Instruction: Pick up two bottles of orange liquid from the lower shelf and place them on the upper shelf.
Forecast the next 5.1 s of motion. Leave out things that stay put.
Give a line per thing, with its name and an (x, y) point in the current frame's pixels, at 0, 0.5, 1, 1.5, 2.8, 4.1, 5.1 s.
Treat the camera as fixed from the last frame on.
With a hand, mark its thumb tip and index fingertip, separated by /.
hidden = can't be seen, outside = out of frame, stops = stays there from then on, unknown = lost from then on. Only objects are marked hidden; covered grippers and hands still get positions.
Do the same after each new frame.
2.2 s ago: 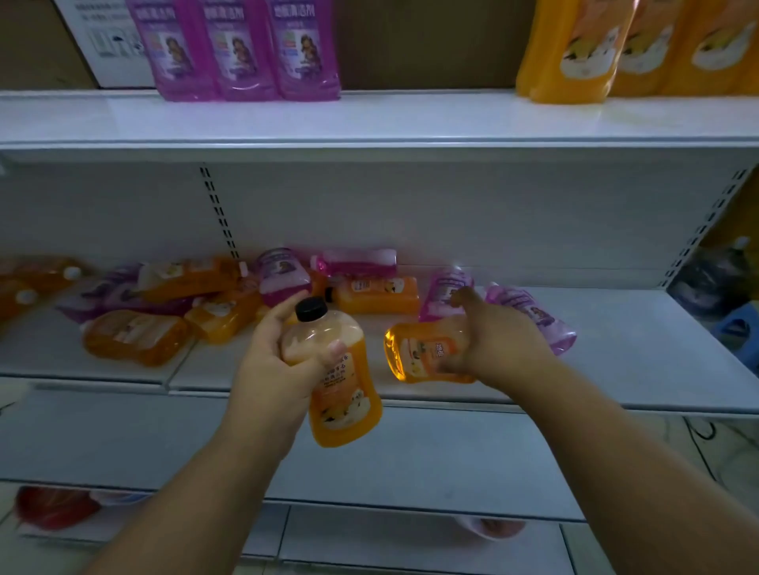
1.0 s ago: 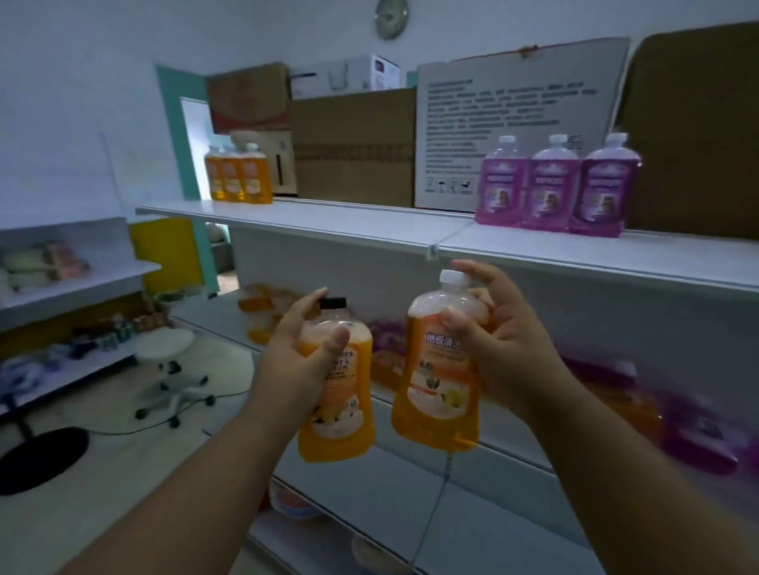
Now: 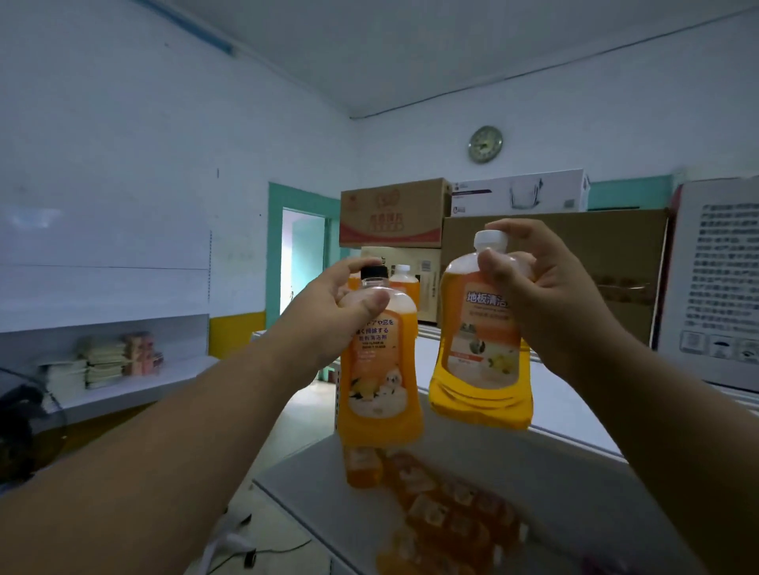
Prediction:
orange liquid bottle with black cap: (379, 362) (360, 309) (370, 313) (376, 316) (461, 323) hidden hidden
orange liquid bottle with white cap: (484, 336) (410, 307) (405, 312) (428, 307) (366, 290) hidden hidden
left hand: (384, 287)/(384, 259) (345, 252)/(350, 236) (358, 268)/(355, 247) (370, 309)/(349, 257) (429, 331)/(438, 295) unknown
right hand: (487, 252)/(485, 229) (414, 268)/(420, 251) (404, 320)/(422, 257) (425, 312)/(443, 259) (401, 270)/(434, 234) unknown

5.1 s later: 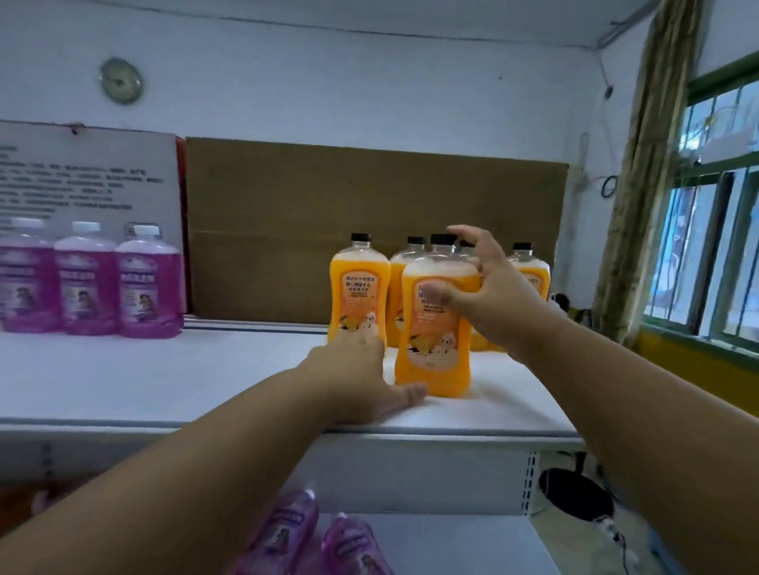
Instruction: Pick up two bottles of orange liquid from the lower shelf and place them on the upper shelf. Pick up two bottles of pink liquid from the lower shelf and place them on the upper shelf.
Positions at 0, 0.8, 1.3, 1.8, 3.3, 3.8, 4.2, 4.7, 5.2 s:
orange liquid bottle with black cap: (436, 322) (419, 304) stops
pink liquid bottle with white cap: (282, 533) (282, 533) (282, 533) (282, 533) outside outside hidden outside (156, 308)
pink liquid bottle with white cap: (355, 550) (355, 550) (355, 550) (355, 550) (350, 573) outside outside outside (178, 312)
left hand: (431, 388)/(388, 345) (426, 390)/(385, 355) (427, 388)/(387, 344) (331, 437)/(323, 401) outside outside unknown
right hand: (419, 293)/(446, 225) (415, 311)/(437, 225) (410, 309)/(436, 231) (345, 330)/(356, 261) outside/(342, 521) outside outside outside (158, 303)/(224, 237)

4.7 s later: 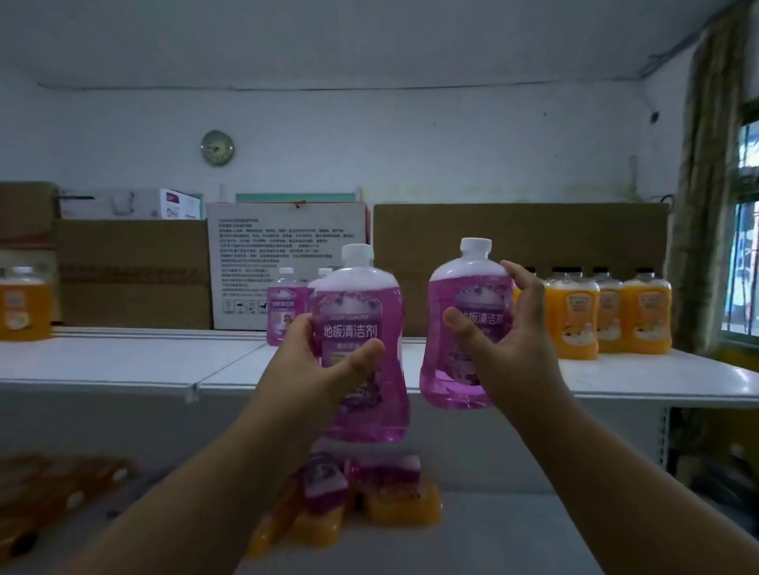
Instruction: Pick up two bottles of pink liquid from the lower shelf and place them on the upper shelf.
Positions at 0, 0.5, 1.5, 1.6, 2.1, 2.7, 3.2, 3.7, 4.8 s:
pink liquid bottle with white cap: (359, 349) (413, 322) (408, 313) (408, 313) (409, 310) stops
pink liquid bottle with white cap: (468, 328) (474, 322) (457, 321) (457, 321) (456, 321) (447, 313) stops
left hand: (387, 345)/(354, 318) (435, 321)/(404, 305) (423, 317)/(414, 274) (423, 317)/(414, 274) (422, 309)/(411, 279) (427, 360)/(414, 358) (427, 360)/(415, 353) (373, 423)/(370, 394) (322, 454)/(318, 463)
right hand: (452, 314)/(501, 261) (455, 315)/(487, 275) (438, 316)/(464, 277) (438, 316)/(465, 276) (442, 330)/(465, 274) (436, 320)/(453, 274) (434, 309)/(457, 267) (367, 369)/(385, 322) (373, 468)/(379, 443)

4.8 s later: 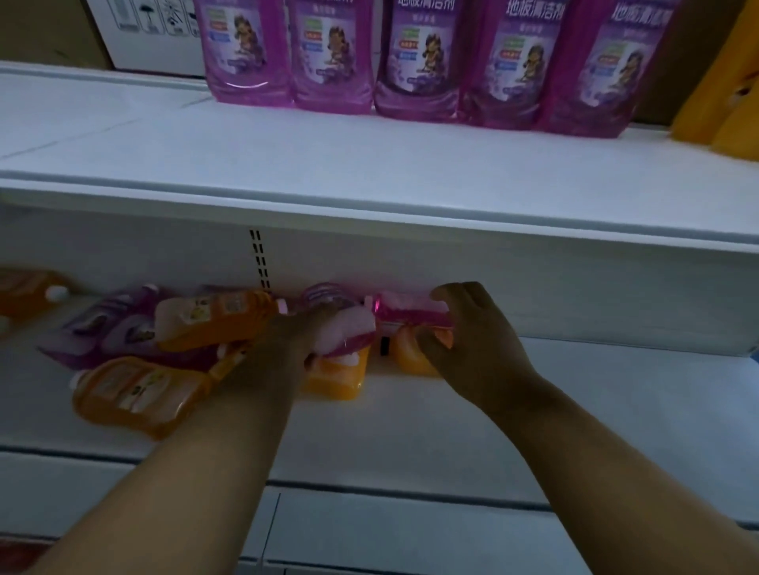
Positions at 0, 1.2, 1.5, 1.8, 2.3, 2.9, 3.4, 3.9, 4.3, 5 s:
pink liquid bottle with white cap: (339, 322) (226, 483) (204, 518) (245, 545) (80, 110) outside (204, 9) (231, 15) (223, 7) (220, 34)
pink liquid bottle with white cap: (415, 311) (374, 385) outside hidden hidden outside outside (313, 3) (320, 8) (327, 15)
left hand: (334, 300)/(327, 308) outside/(223, 465) outside/(171, 499) unknown
right hand: (419, 334)/(427, 296) (368, 391)/(399, 364) outside unknown

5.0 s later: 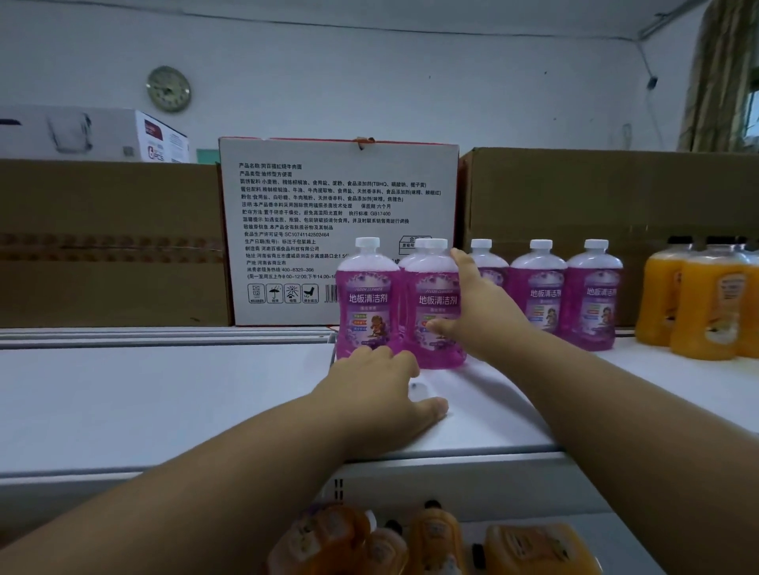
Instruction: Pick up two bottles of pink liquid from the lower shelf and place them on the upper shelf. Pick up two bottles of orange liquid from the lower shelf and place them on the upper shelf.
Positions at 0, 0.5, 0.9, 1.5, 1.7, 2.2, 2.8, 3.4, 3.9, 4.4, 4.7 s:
orange liquid bottle with black cap: (435, 542) (435, 542) (435, 542) (435, 542) (440, 550) outside outside outside outside outside outside
orange liquid bottle with black cap: (537, 551) (537, 551) (537, 551) (537, 551) (537, 551) (525, 557) outside outside outside outside outside
left hand: (445, 400)/(417, 370) (444, 396)/(421, 363) outside outside/(427, 570) (469, 566)/(418, 554) outside outside outside outside outside outside
right hand: (427, 323)/(452, 247) (437, 330)/(463, 246) outside/(648, 439) outside/(568, 532) outside/(570, 525) (553, 558)/(539, 521) outside/(502, 546) outside outside outside outside

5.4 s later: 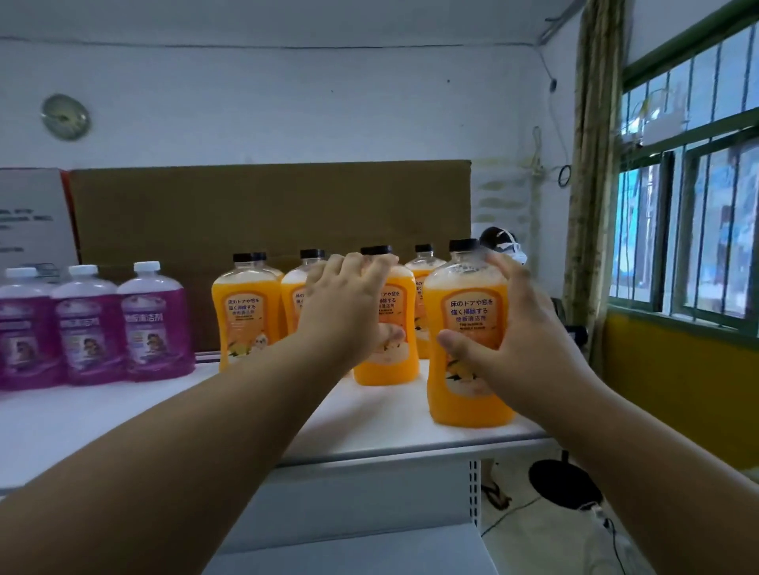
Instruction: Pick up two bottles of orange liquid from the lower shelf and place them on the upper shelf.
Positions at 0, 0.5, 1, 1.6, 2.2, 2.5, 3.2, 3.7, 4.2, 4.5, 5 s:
orange liquid bottle with black cap: (384, 320) (379, 315) (370, 302) (370, 302) (370, 302) (370, 302) hidden hidden hidden hidden hidden
orange liquid bottle with black cap: (468, 338) (459, 330) (450, 321) (438, 311) (439, 310) (439, 310) hidden hidden hidden hidden hidden
left hand: (408, 326)/(390, 252) (402, 318)/(383, 249) (443, 401)/(419, 387) (441, 400)/(417, 391) (264, 555)/(270, 525) outside outside outside outside outside unknown
right hand: (439, 334)/(487, 253) (432, 336)/(480, 251) (433, 339)/(469, 246) (425, 329)/(461, 250) (208, 386)/(250, 276) outside outside outside outside outside outside

